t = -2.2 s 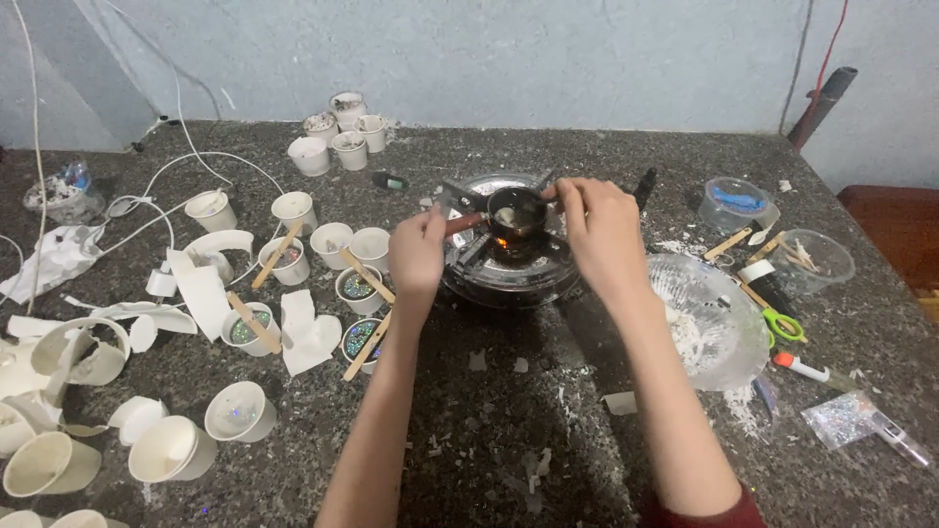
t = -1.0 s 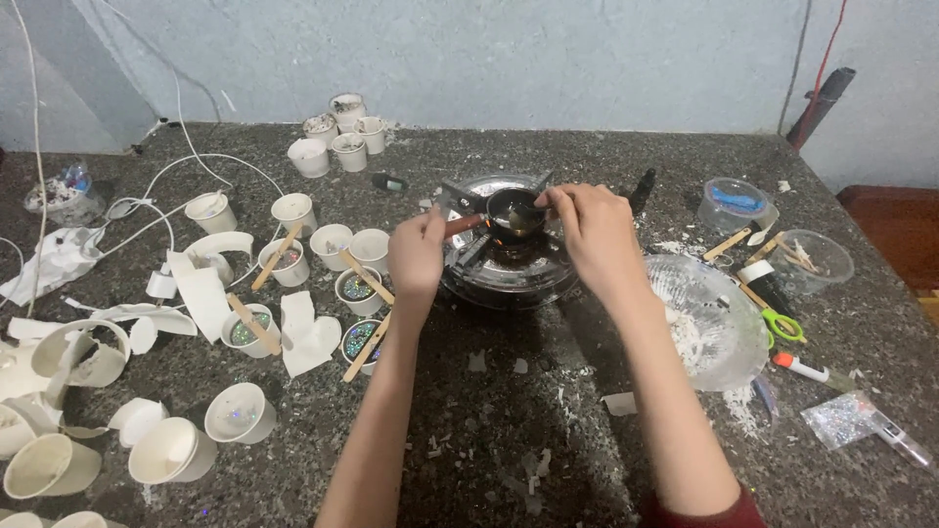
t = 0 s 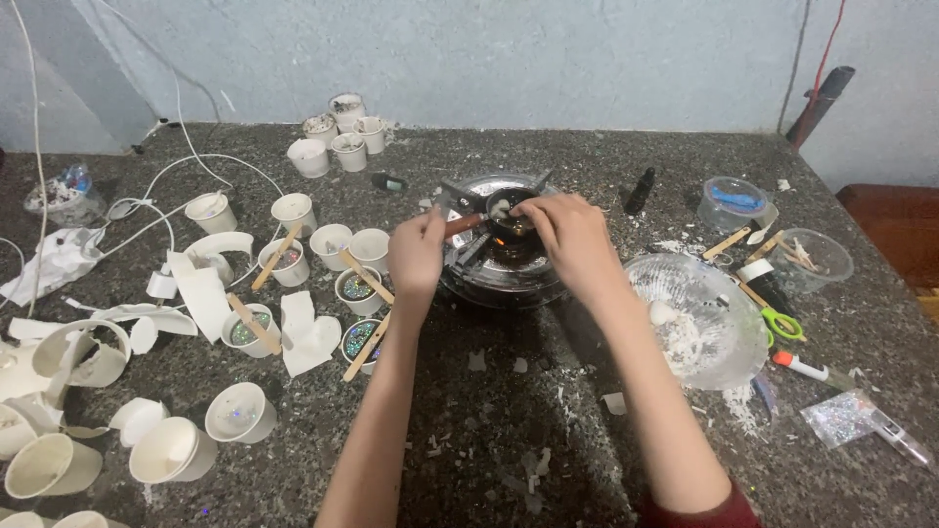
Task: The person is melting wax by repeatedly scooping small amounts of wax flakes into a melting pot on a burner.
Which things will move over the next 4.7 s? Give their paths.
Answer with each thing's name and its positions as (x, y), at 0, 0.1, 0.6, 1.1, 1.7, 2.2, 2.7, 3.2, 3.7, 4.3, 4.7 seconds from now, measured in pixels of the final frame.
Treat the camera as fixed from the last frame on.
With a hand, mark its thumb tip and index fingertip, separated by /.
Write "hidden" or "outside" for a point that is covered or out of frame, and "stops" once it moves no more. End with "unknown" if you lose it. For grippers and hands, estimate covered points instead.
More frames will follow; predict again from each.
small metal spoon with wooden handle: (521, 210) (519, 209) (525, 209) (539, 211) (545, 207) (538, 208) (530, 206) (524, 210) (551, 199) (531, 210) (535, 207)
right hand: (525, 207)/(519, 212) (525, 206)/(518, 212) (534, 203)/(527, 211) (550, 198)/(533, 217) (563, 192)/(549, 210) (552, 196)/(540, 215) (543, 199)/(534, 213) (534, 204)/(523, 215) (569, 181)/(556, 198) (542, 198)/(523, 218) (555, 195)/(532, 208)

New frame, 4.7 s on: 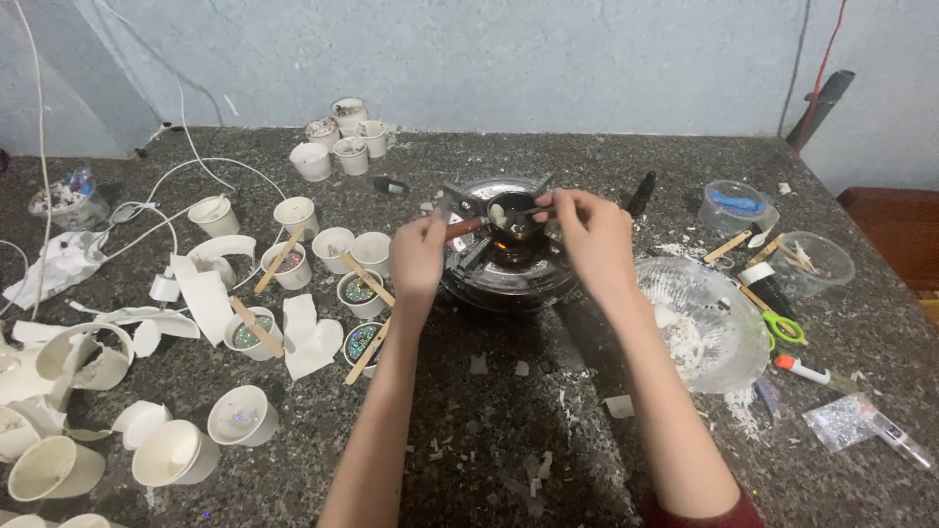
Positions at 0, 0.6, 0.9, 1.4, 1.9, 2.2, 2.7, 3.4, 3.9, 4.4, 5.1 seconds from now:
small metal spoon with wooden handle: (536, 210) (535, 211) (534, 209) (549, 212) (541, 213) (540, 211) (545, 210) (551, 216) (552, 212) (546, 216) (556, 213)
right hand: (556, 198)/(533, 211) (544, 206)/(530, 220) (544, 198)/(529, 216) (561, 192)/(550, 212) (556, 200)/(544, 220) (551, 202)/(538, 222) (555, 202)/(543, 223) (560, 194)/(546, 219) (571, 189)/(550, 212) (562, 202)/(546, 223) (576, 190)/(561, 209)

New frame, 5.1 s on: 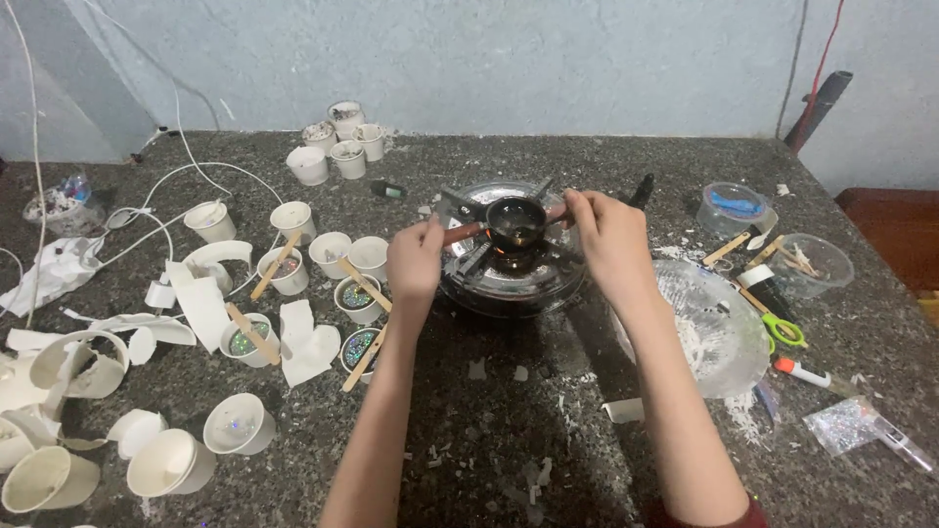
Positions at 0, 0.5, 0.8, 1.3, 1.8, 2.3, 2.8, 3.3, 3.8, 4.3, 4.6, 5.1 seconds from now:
right hand: (574, 194)/(558, 214) (562, 200)/(547, 223) (548, 205)/(534, 223) (553, 210)/(539, 228) (559, 204)/(544, 225) (562, 201)/(546, 224) (566, 204)/(552, 221) (559, 205)/(547, 223) (572, 200)/(557, 221) (581, 192)/(558, 215) (555, 210)/(540, 230) (564, 205)/(545, 224)

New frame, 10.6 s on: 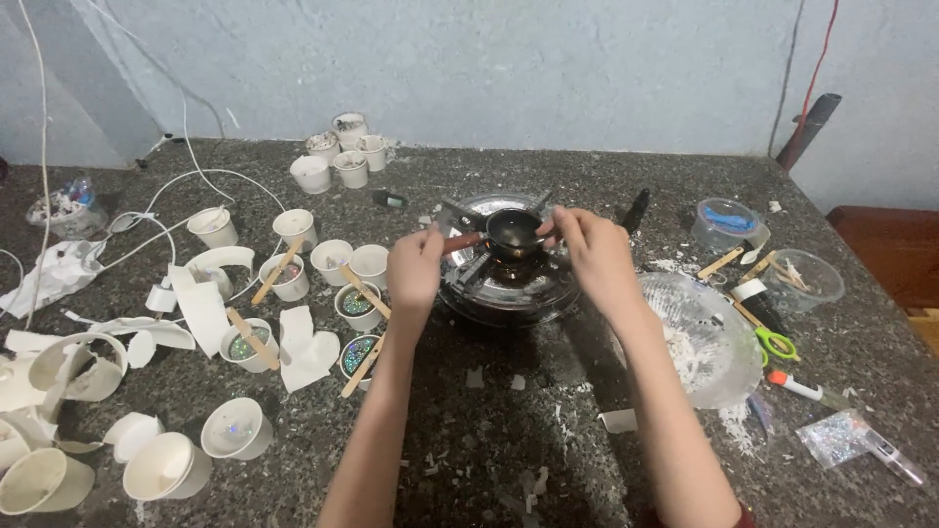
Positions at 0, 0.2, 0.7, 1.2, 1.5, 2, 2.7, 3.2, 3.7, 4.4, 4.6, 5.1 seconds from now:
right hand: (557, 212)/(540, 237) (572, 204)/(557, 225) (574, 205)/(557, 228) (568, 205)/(552, 232) (555, 214)/(539, 239) (555, 216)/(539, 234) (570, 201)/(544, 224) (563, 204)/(551, 222) (551, 208)/(534, 237) (578, 200)/(549, 218) (554, 208)/(536, 229) (560, 210)/(551, 226)

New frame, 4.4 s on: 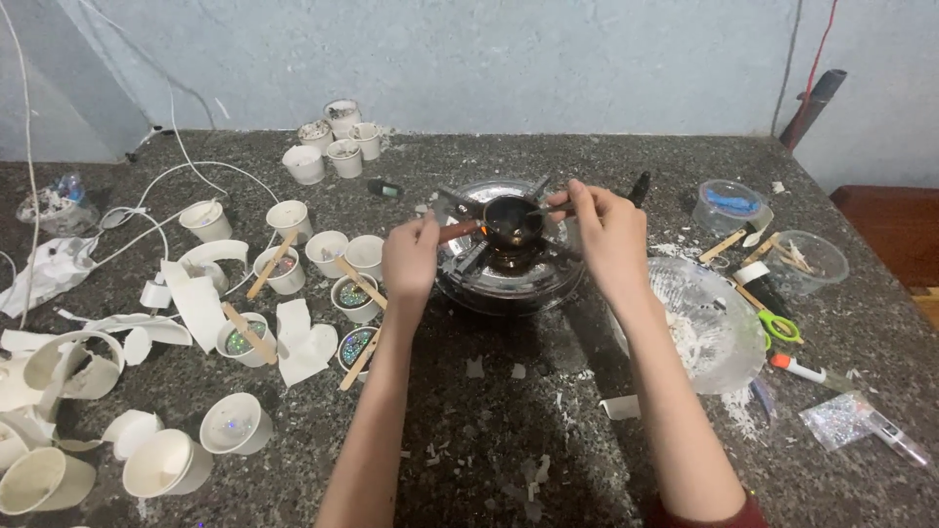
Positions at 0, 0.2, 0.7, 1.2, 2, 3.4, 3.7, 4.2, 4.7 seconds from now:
small metal spoon with wooden handle: (553, 208) (540, 213) (548, 214) (550, 214) (535, 216) (544, 216) stops
right hand: (576, 184)/(546, 204) (552, 193)/(534, 215) (558, 194)/(549, 212) (559, 195)/(548, 215) (550, 203)/(541, 221) (558, 195)/(540, 220) stops

